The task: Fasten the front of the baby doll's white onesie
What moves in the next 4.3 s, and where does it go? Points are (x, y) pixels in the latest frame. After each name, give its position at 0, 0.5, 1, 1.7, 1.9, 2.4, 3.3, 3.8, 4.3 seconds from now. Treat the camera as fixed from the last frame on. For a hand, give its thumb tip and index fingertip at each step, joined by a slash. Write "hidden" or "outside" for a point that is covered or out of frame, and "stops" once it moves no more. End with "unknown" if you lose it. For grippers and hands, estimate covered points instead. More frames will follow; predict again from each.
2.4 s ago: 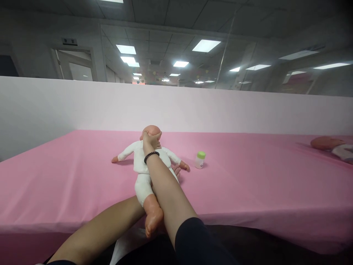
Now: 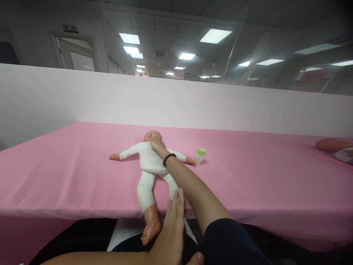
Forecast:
left hand: (202, 260)/(181, 195) (157, 149)/(152, 144) (153, 136)/(149, 134) (150, 144)/(152, 141) (153, 146)/(155, 144) (154, 147)/(156, 142) (152, 154)/(153, 154) unknown

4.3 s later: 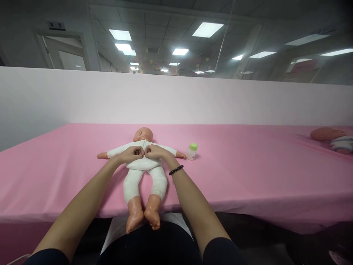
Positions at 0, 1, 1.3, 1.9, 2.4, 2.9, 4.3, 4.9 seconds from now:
left hand: (143, 157)/(142, 156) (141, 161)/(140, 160) (142, 162)/(140, 160) (142, 165)/(140, 163) (144, 165)/(141, 163) (144, 166)/(141, 163) (142, 148)/(141, 149) (143, 154)/(142, 155)
right hand: (146, 155)/(149, 156) (148, 159)/(148, 159) (144, 160)/(145, 158) (143, 160)/(143, 159) (143, 161)/(143, 159) (142, 160)/(143, 159) (146, 151)/(146, 150) (148, 158)/(145, 157)

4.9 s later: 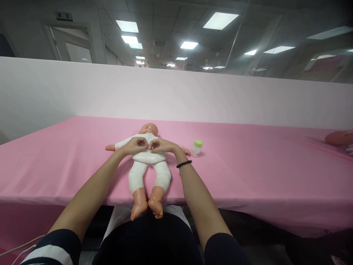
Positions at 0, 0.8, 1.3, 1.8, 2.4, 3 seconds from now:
left hand: (148, 149)/(147, 149) (147, 145)/(146, 147) (147, 147)/(145, 149) (145, 144)/(145, 144) (143, 142)/(143, 139) (143, 141)/(145, 136)
right hand: (152, 153)/(149, 152) (152, 148)/(150, 148) (151, 148)/(148, 150) (152, 146)/(149, 144) (154, 142)/(153, 142) (155, 140)/(153, 138)

